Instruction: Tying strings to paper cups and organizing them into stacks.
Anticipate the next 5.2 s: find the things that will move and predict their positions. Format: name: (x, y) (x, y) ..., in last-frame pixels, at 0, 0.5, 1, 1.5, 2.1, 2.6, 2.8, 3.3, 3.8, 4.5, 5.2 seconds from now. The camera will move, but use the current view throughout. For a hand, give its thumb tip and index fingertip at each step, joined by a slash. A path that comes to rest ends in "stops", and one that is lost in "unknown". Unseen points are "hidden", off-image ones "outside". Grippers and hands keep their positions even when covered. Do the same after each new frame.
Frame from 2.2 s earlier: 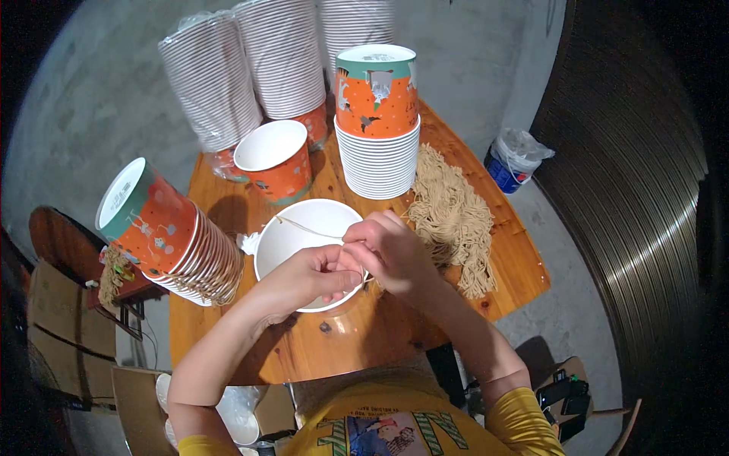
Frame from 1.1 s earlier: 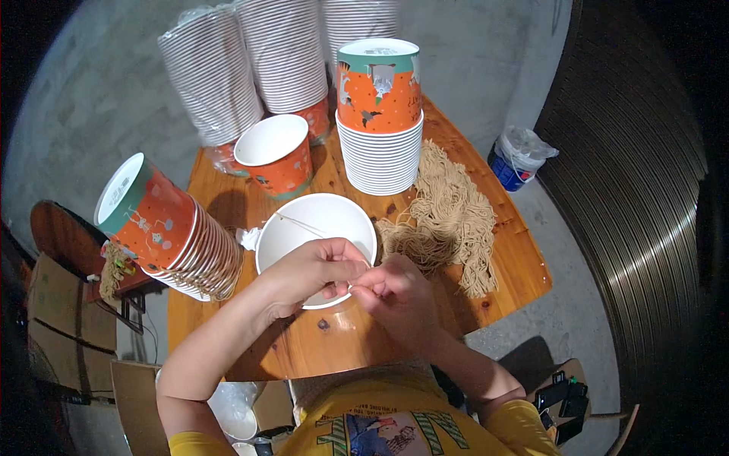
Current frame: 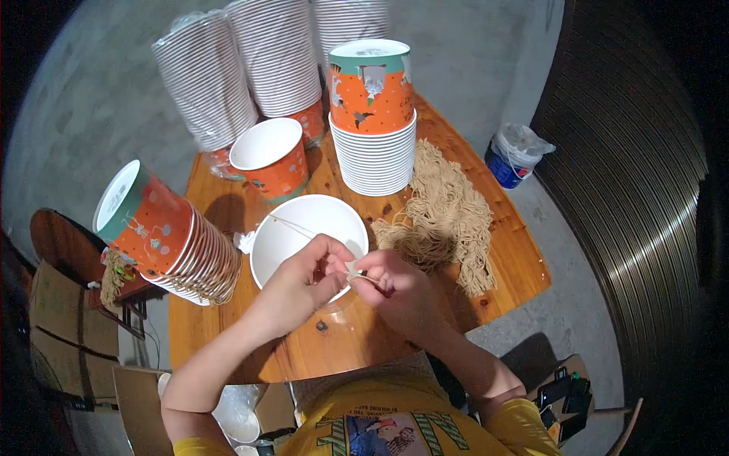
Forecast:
beige string: (310, 234) (334, 245) (334, 244) (332, 244) (333, 245) (347, 249) (347, 251) (347, 250) (346, 252) (319, 235) (335, 244)
left hand: (345, 279)/(349, 265) (342, 284)/(345, 271) (339, 278)/(342, 269) (341, 282)/(345, 273) (339, 279)/(338, 275) (344, 278)/(339, 250) (345, 277)/(337, 247) (343, 276)/(337, 248) (342, 277)/(338, 254) (345, 280)/(344, 265) (342, 280)/(339, 277)

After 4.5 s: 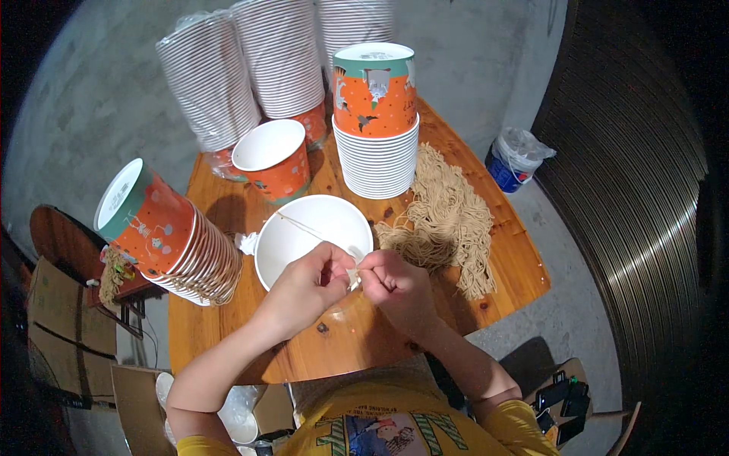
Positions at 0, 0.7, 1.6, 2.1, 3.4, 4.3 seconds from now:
orange paper cup: (313, 234) (313, 234) (315, 238) (312, 244) (318, 238) (330, 236)
beige string: (321, 237) (337, 246) (338, 247) (337, 250) (345, 244) (352, 242)
left hand: (347, 282)/(346, 267) (343, 282)/(341, 279) (344, 287)/(337, 283) (326, 299)/(322, 286) (345, 305)/(345, 302) (334, 302)/(336, 300)
right hand: (366, 273)/(366, 270) (373, 281)/(375, 277) (363, 288)/(367, 283) (367, 297)/(373, 288) (358, 311)/(355, 301) (353, 318)/(347, 307)

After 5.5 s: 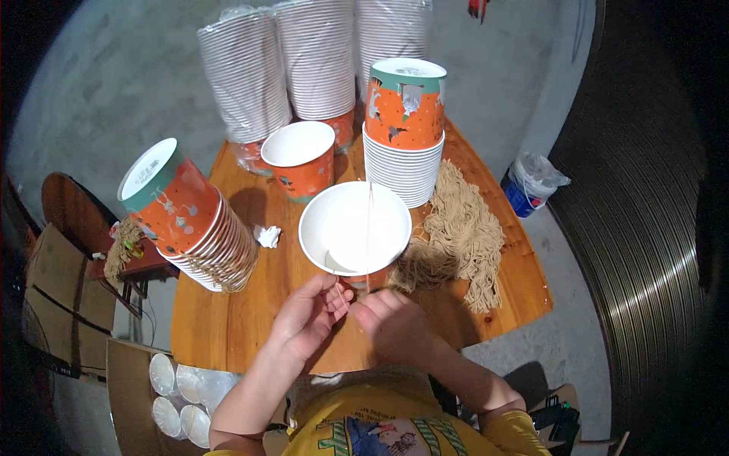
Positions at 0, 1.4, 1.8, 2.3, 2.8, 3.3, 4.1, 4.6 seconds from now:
orange paper cup: (354, 231) (118, 156) (151, 180) (162, 194) (161, 197) (168, 195) stops
orange paper cup: (301, 160) (301, 160) (301, 160) (301, 160) (301, 160) (300, 173) (310, 221) (312, 223)
beige string: (369, 242) (187, 156) (218, 179) (234, 198) (219, 238) hidden hidden hidden
left hand: (329, 278)/(335, 281) (118, 173)/(80, 145) (155, 192)/(111, 178) (172, 214)/(125, 202) (166, 222)/(124, 208) (246, 235)/(242, 190) (307, 275)/(317, 254) (369, 293)/(359, 256)
right hand: (366, 323)/(357, 306) (198, 105)/(193, 107) (223, 137)/(218, 137) (237, 168)/(230, 171) (252, 192)/(249, 193) (332, 182)/(327, 178) (424, 257)/(422, 246) (396, 274)/(398, 262)

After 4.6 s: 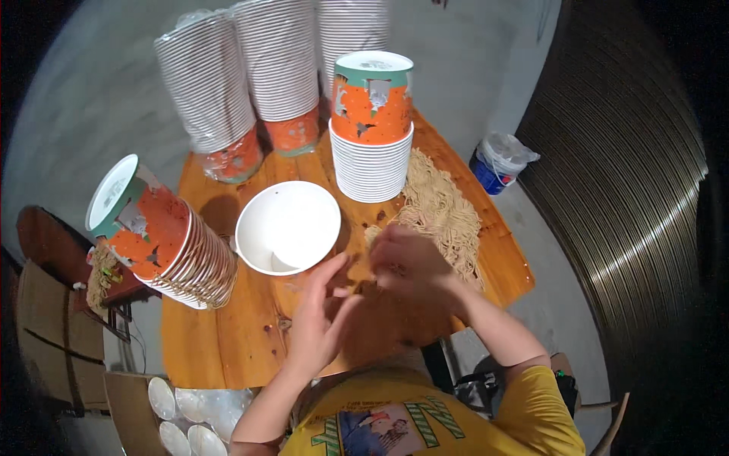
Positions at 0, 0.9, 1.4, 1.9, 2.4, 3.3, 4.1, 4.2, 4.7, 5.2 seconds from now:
orange paper cup: (288, 229) (288, 229) (288, 229) (285, 232) (284, 230) (277, 226) (274, 221) (275, 221) (279, 221) (269, 213)
beige string: (376, 260) (330, 297) (305, 311) (308, 287) (316, 273) (314, 269) (308, 237) (309, 236) (304, 233) (305, 257)
left hand: (353, 296)/(339, 260) (310, 309)/(318, 315) (301, 312)/(298, 321) (277, 285)/(274, 267) (289, 284)/(293, 271) (305, 264)/(300, 265) (311, 256)/(310, 250) (311, 256)/(312, 256) (305, 249)/(306, 247) (308, 240)/(311, 231)
right hand: (377, 272)/(378, 261) (352, 287)/(356, 282) (312, 318)/(311, 310) (313, 295)/(321, 295) (322, 285)/(330, 282) (316, 273)/(323, 270) (309, 246)/(310, 254) (311, 243)/(310, 251) (307, 305)/(317, 297) (294, 244)/(303, 239)

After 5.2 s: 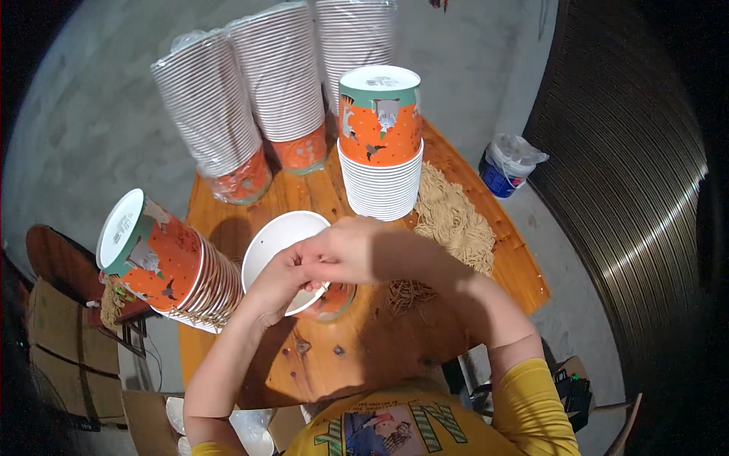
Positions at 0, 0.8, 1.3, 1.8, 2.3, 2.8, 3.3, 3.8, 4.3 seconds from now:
orange paper cup: (285, 242) (305, 247) stops
beige string: (323, 285) (354, 279) (359, 269) (353, 280) (356, 285) (356, 282) (352, 285) (355, 284) (359, 284)
left hand: (326, 268)/(328, 258) (346, 281)/(349, 281) (348, 284)/(351, 282) (346, 284)/(351, 278) (339, 283)/(339, 271) (341, 283)/(343, 265) (338, 282)/(343, 283) (343, 293)/(343, 294) (339, 290)/(338, 280)
right hand: (312, 276)/(321, 267) (355, 254)/(357, 252) (359, 295)/(363, 289) (352, 303)/(345, 295) (361, 291)/(360, 277) (354, 286)/(360, 283) stops

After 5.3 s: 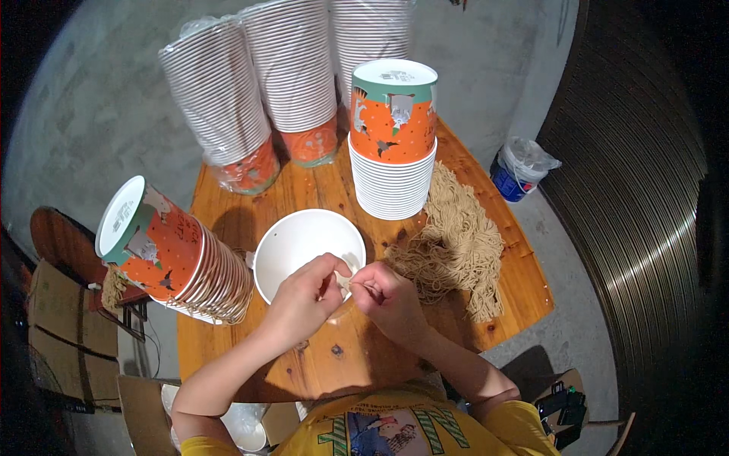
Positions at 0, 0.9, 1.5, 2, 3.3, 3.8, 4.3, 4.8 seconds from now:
left hand: (338, 287)/(338, 279) (345, 284)/(338, 270) (345, 280)/(341, 256) (348, 278)/(342, 252) (347, 285)/(350, 261) stops
right hand: (355, 287)/(360, 284) (359, 284)/(363, 281) (366, 284)/(361, 276) (368, 282)/(360, 279) (365, 285)/(358, 281) (364, 301)/(367, 291) (366, 297)/(363, 288) (366, 303)/(370, 295)

